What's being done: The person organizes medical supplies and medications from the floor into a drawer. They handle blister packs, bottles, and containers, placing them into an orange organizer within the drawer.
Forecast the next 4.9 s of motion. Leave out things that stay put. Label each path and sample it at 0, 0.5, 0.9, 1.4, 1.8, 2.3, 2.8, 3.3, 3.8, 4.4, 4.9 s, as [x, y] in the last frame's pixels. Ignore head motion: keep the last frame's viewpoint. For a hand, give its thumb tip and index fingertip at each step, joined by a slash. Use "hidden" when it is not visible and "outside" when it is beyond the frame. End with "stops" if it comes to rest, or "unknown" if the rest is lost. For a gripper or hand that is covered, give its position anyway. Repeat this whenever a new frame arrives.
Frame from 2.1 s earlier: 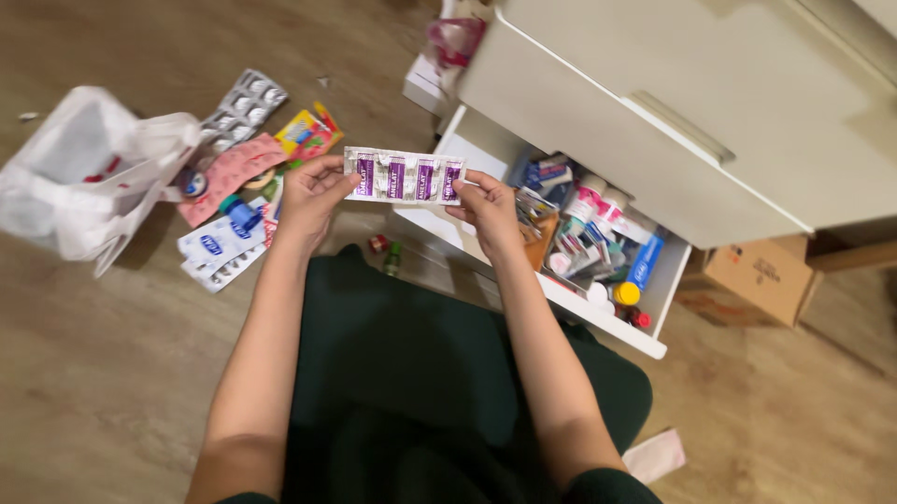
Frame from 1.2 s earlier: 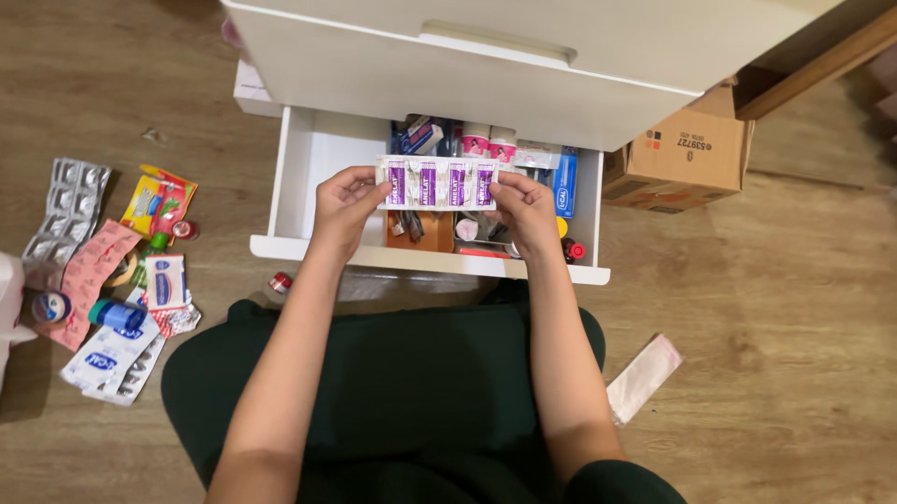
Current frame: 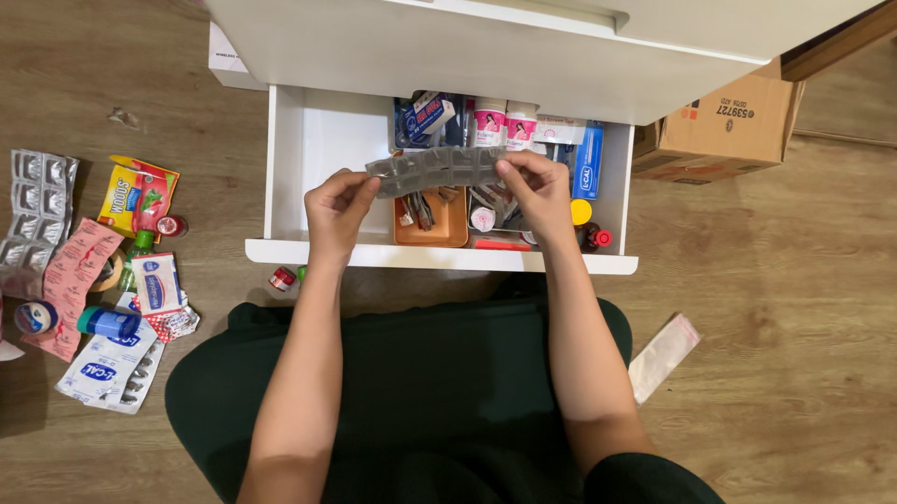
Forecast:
purple and white medicine strip: [436, 169] [429, 179] [429, 179] [433, 168] [421, 185] [420, 182] [420, 185] [425, 192] [433, 200] [426, 184] [453, 191]
left hand: [379, 181]/[379, 180] [371, 184]/[374, 186] [368, 184]/[373, 186] [391, 195]/[391, 191] [403, 198]/[403, 196] [406, 201]/[404, 188] [407, 204]/[401, 190] [409, 203]/[407, 188] [418, 211]/[413, 179] [409, 199]/[399, 176] [401, 190]/[396, 172]
right hand: [499, 168]/[496, 162] [495, 164]/[487, 161] [494, 165]/[487, 162] [481, 174]/[477, 166] [445, 197]/[445, 184] [439, 200]/[448, 177] [443, 198]/[454, 169] [447, 199]/[452, 180] [448, 181]/[445, 175] [433, 203]/[433, 183] [463, 202]/[465, 167]

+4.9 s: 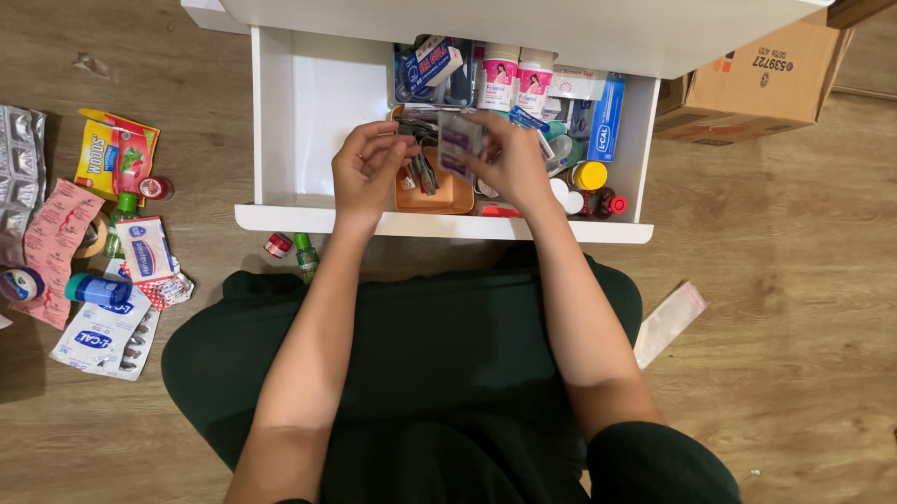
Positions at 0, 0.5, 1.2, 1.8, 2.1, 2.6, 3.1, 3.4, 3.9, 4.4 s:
red-dotted silver foil pill strip: [168, 290] [168, 290] [168, 290] [168, 290] [168, 290] [168, 290] [156, 275] [148, 266] [118, 288] [231, 241]
white and blue plaster box: [144, 249] [144, 249] [144, 249] [144, 249] [144, 249] [144, 249] [177, 241] [173, 251] [166, 268] [159, 286]
left hand: [401, 145]/[396, 124] [400, 144]/[398, 126] [403, 147]/[403, 130] [398, 141]/[398, 124] [381, 138]/[381, 120] [186, 221]/[177, 203] [199, 265]/[154, 243] [176, 275]/[133, 243] [136, 299]/[107, 298] [250, 252]/[224, 223]
right hand: [468, 160]/[471, 120] [448, 170]/[456, 162] [447, 168]/[444, 169] [444, 174]/[441, 167] [426, 163]/[404, 147] [365, 205]/[349, 192] [327, 227]/[310, 217] [336, 224]/[320, 212] [315, 235]/[298, 223] [265, 247]/[259, 225]

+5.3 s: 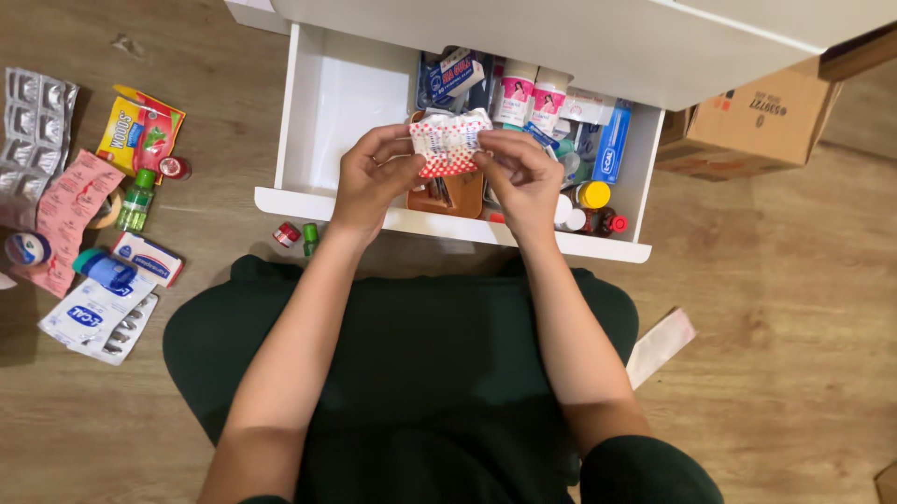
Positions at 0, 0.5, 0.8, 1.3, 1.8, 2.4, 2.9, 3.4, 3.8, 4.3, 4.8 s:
red-dotted silver foil pill strip: [450, 143] [439, 151] [435, 154] [436, 157] [435, 152] [444, 159] [444, 161] [442, 163] [438, 156] [435, 156] [442, 159]
left hand: [416, 157]/[414, 128] [404, 158]/[404, 135] [397, 155]/[400, 135] [397, 160]/[401, 142] [398, 156]/[391, 123] [415, 167]/[412, 160] [413, 167]/[409, 153] [411, 165]/[408, 155] [406, 161]/[400, 150] [404, 158]/[400, 148] [412, 164]/[407, 155]
right hand: [479, 160]/[483, 141] [469, 167]/[474, 142] [472, 166]/[476, 151] [474, 166]/[483, 151] [487, 155]/[474, 144] [476, 166]/[473, 157] [475, 166]/[472, 153] [474, 169]/[475, 158] [487, 154]/[474, 154] [475, 166]/[470, 161] [477, 163]/[475, 166]

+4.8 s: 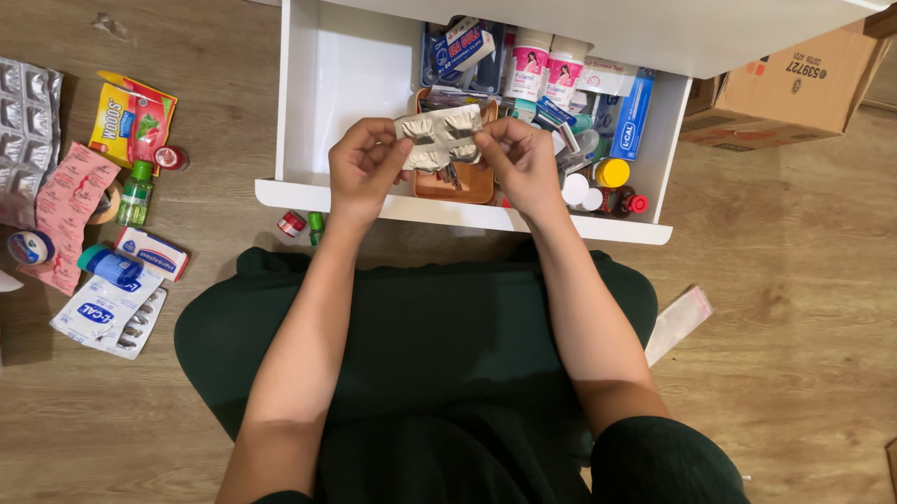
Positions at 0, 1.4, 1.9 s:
left hand: [407, 144]/[402, 134] [408, 136]/[414, 115] [404, 131]/[410, 115]
right hand: [478, 140]/[476, 144] [469, 152]/[470, 129] [470, 156]/[467, 153]

